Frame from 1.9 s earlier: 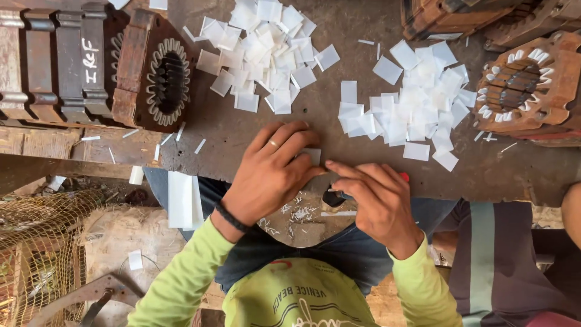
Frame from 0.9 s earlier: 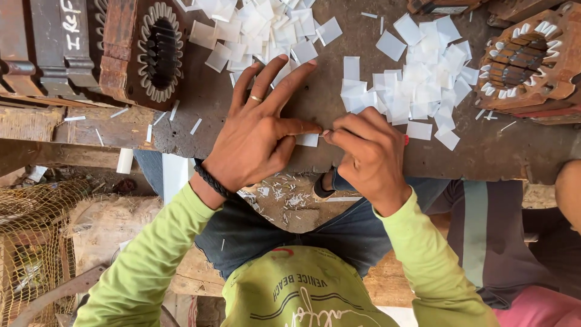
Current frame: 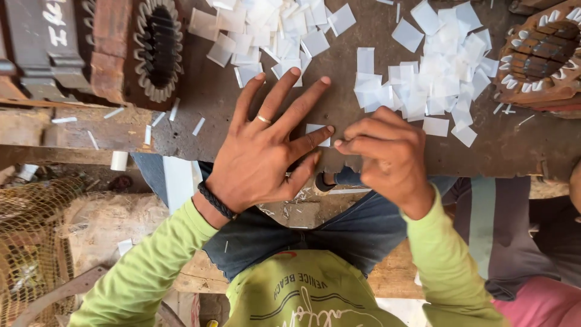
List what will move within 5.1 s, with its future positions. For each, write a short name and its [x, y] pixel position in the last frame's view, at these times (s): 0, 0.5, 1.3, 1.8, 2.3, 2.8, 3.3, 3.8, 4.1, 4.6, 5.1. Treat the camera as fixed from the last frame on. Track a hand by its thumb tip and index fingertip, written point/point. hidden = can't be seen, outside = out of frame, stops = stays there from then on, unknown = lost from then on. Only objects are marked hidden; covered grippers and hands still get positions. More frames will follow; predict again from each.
small thin creasing tool: [333, 144] [328, 139] [343, 187] [332, 165] [358, 167] [388, 168] [421, 170] [345, 180] [331, 177] [333, 170] [335, 162]
white insulation paper piece: [318, 135] [313, 152] [323, 159] [317, 161] hidden hidden hidden [302, 99] stops
white insulation paper piece: [376, 98] [376, 98] [376, 98] [376, 98] [376, 98] [376, 98] [383, 112] [321, 144] [319, 145] stops
left hand: [315, 163]/[326, 138] [306, 194]/[318, 164] [305, 183]/[308, 168] [292, 170]/[325, 153] [307, 201]/[325, 167] [323, 159]/[306, 99] [380, 172]/[376, 135] [302, 173]/[314, 160] [303, 173]/[319, 143] [295, 161]/[317, 141] [314, 186]/[322, 151]
right hand: [364, 144]/[345, 143] [353, 149]/[340, 144] [361, 175]/[354, 179] [356, 163]/[344, 167] [351, 163]/[343, 167] [371, 155]/[372, 160] [422, 165]/[425, 166] [363, 170]/[357, 174] [352, 172]/[345, 175] [356, 143]/[341, 142] [354, 144]/[340, 138]

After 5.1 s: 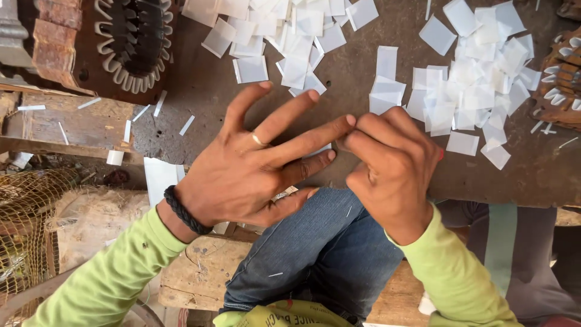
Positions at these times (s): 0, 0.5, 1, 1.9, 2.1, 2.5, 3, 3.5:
small thin creasing tool: [341, 169] [344, 160] [349, 203] [329, 173] [326, 169] [350, 148] [359, 159] [376, 179]
white insulation paper piece: [320, 149] [309, 192] [323, 167] [311, 161] [308, 148] [300, 116] [287, 65] [287, 65]
left hand: [315, 195]/[326, 156] [303, 217]/[313, 211] [299, 188]/[305, 175] [286, 180]/[317, 160] [303, 202]/[317, 167] [324, 143]/[311, 78] [282, 138]/[264, 86] [286, 252]/[295, 235]
right hand: [363, 150]/[349, 142] [363, 155]/[354, 158] [372, 186]/[361, 192] [357, 174]/[345, 174] [350, 160]/[343, 164] [362, 147]/[362, 150] [368, 155]/[375, 160] [389, 178]/[391, 180]

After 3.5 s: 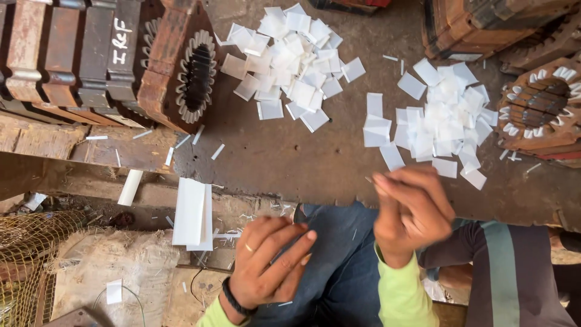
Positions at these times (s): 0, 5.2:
left hand: [300, 250]/[308, 229] [235, 271]/[231, 253]

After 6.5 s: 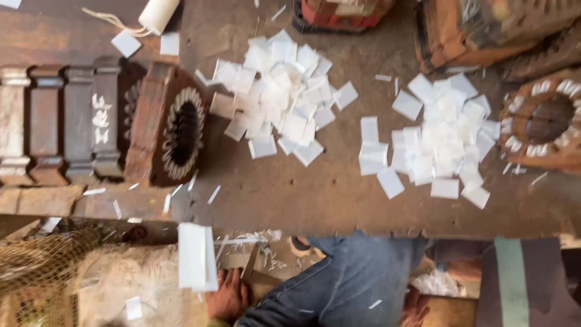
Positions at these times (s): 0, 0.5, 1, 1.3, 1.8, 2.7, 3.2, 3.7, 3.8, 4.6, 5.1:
small thin creasing tool: hidden hidden hidden hidden [364, 234] [356, 205] [357, 199] [366, 220] [365, 222] [358, 232] [351, 219]
white insulation paper piece: [390, 182] [390, 182] [390, 182] [377, 195] [340, 205] [340, 208] [342, 205] [338, 237] [354, 228] [336, 216] [337, 214]
left hand: [242, 284]/[237, 266] [244, 288]/[240, 270] [302, 251]/[324, 239] [391, 233]/[372, 201] [350, 224]/[337, 214] [330, 213]/[352, 202] [351, 246]/[353, 211] [339, 263]/[356, 250] [338, 248]/[360, 233] [323, 226]/[345, 205] [335, 243]/[348, 214]

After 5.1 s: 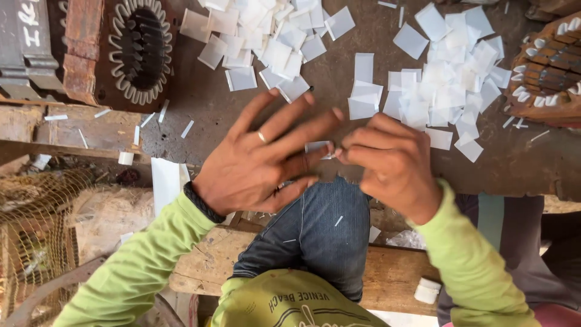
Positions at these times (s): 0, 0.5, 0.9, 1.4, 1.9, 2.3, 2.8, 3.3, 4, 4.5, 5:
small thin creasing tool: [331, 155] [367, 147] [354, 181] [344, 175] [343, 159] [344, 172] [346, 189] [337, 166] [335, 138] [352, 171] [347, 184]
white insulation paper piece: [319, 150] [316, 121] [315, 97] stops
white insulation paper piece: [362, 107] [354, 110] [331, 147] [322, 150] [325, 149] [325, 149] [325, 154] [319, 159] [318, 142] [306, 75] [306, 75]
white insulation paper piece: [367, 93] [357, 97] [357, 104] [357, 104] [357, 104] [357, 104] [357, 104] [357, 104] [357, 104] [324, 137] [324, 148]
left hand: [310, 180]/[328, 149] [342, 149]/[337, 108] [312, 174]/[314, 159] [304, 162]/[330, 141] [315, 171]/[331, 145] [303, 176]/[331, 139] [326, 184]/[316, 162] [303, 162]/[326, 154] [317, 171]/[325, 145] [336, 164]/[319, 147] [305, 176]/[324, 152]
right hand: [359, 155]/[348, 160] [382, 144]/[380, 143] [382, 172]/[368, 173] [369, 174]/[352, 179] [367, 156]/[358, 160] [370, 145]/[361, 142] [373, 176]/[356, 178] [358, 166]/[344, 173] [362, 154]/[347, 143] [380, 163]/[370, 163] [372, 172]/[357, 176]

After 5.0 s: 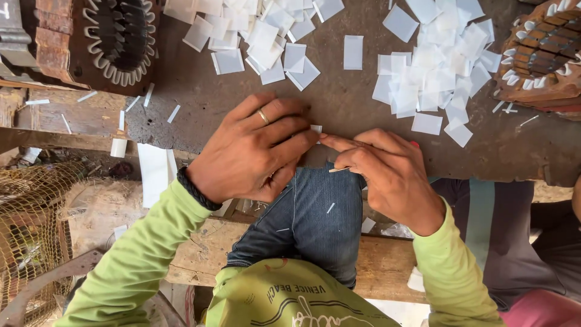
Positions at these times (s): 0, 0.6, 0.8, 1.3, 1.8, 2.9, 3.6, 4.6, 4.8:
small thin creasing tool: [337, 170] [326, 171] [323, 144] [324, 149] [325, 153] [315, 145] [341, 120] [323, 159] [320, 158]
white insulation paper piece: [353, 53] [353, 53] [353, 53] [353, 53] [353, 53] [353, 53] [353, 53] [306, 121] [298, 127]
left hand: [294, 161]/[312, 136] [296, 150]/[314, 128] [288, 142]/[310, 134] [287, 165]/[314, 133] [293, 155]/[295, 143] [274, 152]/[304, 131] [337, 101]/[325, 51] [280, 149]/[305, 122] [278, 146]/[305, 119]
right hand: [362, 157]/[346, 161] [347, 166]/[340, 167] [345, 144]/[333, 151] [341, 137]/[331, 139] [348, 145]/[338, 145] [337, 139]/[329, 142] [348, 122]/[349, 120] [343, 151]/[333, 151] [346, 151]/[330, 156]

